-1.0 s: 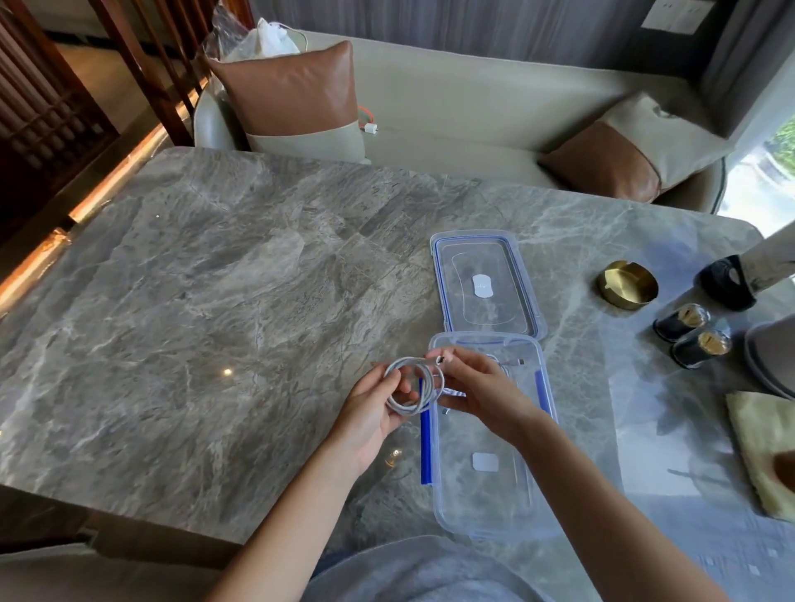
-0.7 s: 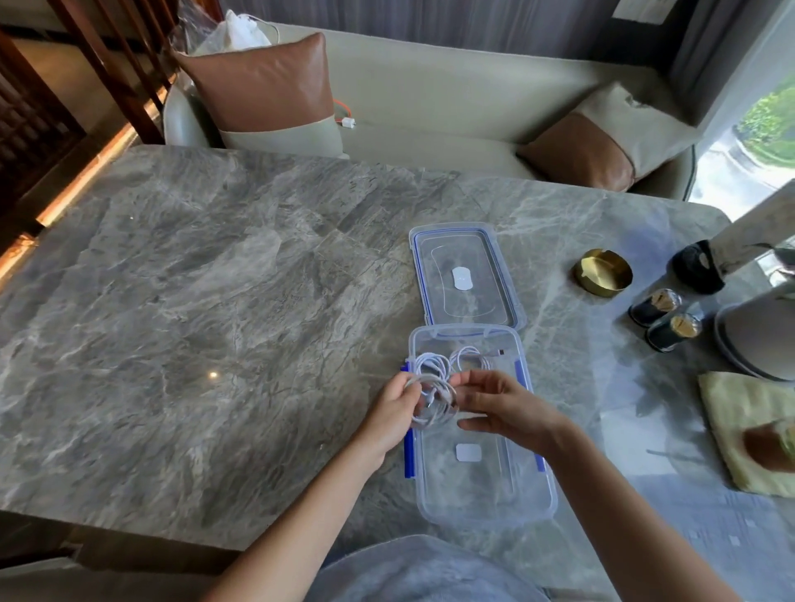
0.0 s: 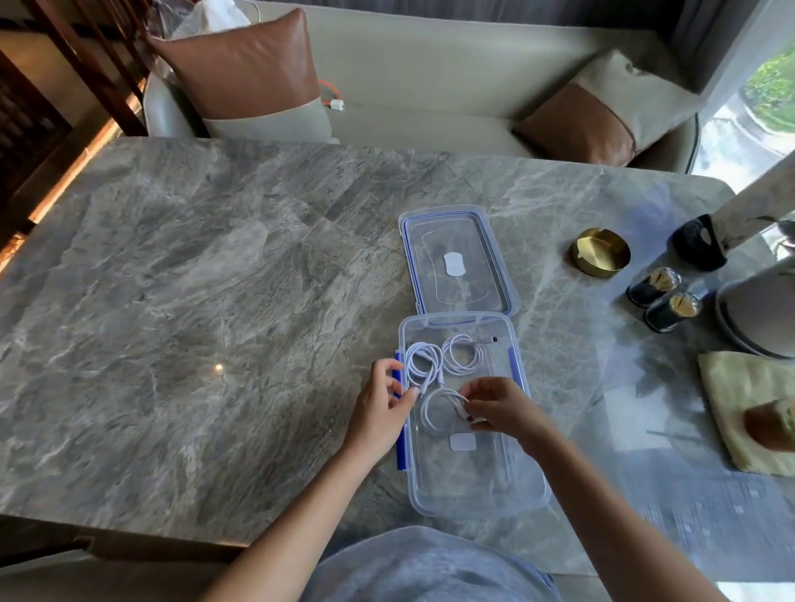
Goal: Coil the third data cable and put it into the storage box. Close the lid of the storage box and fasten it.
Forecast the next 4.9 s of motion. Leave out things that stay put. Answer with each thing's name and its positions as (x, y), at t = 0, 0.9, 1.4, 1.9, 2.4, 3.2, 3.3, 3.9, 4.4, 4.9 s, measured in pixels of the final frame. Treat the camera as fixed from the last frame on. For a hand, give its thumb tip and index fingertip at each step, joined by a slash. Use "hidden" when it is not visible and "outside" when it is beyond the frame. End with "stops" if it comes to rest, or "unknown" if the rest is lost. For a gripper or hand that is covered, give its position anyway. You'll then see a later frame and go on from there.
clear lid with blue trim: (456, 264) (456, 264) (461, 257) (463, 238) (473, 315) (475, 415) (474, 414) (473, 406) stops
left hand: (415, 389)/(403, 370) (401, 364)/(399, 351) (419, 269)/(426, 274) (413, 252)/(420, 257) (423, 289)/(412, 282) (417, 387)/(404, 377) (415, 387)/(402, 376) (417, 380)/(401, 373) (417, 380)/(413, 381) (418, 382)/(400, 375)
right hand: (467, 407)/(457, 401) (464, 362)/(456, 353) (512, 270)/(511, 267) (517, 247)/(508, 253) (514, 278)/(525, 267) (508, 358)/(520, 329) (506, 357)/(518, 328) (527, 360)/(515, 377) (516, 369)/(521, 379) (512, 375)/(519, 378)

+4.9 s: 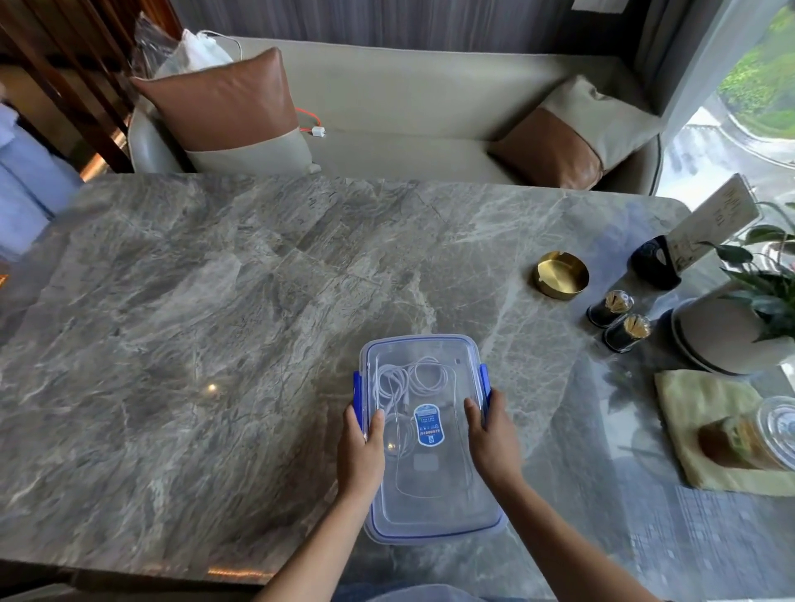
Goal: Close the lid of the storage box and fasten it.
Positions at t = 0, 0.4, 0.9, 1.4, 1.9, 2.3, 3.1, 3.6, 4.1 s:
left hand: (378, 411)/(362, 404) (380, 410)/(364, 401) (382, 409)/(360, 378) (382, 409)/(364, 383) (388, 413)/(366, 404) (379, 409)/(370, 411) (387, 393)/(363, 365) (381, 383)/(356, 364) (380, 383)/(355, 364)
right hand: (468, 401)/(475, 403) (468, 399)/(472, 396) (469, 399)/(474, 376) (465, 400)/(474, 378) (462, 401)/(475, 407) (468, 398)/(473, 409) (459, 383)/(476, 366) (462, 377)/(469, 370) (464, 377)/(471, 366)

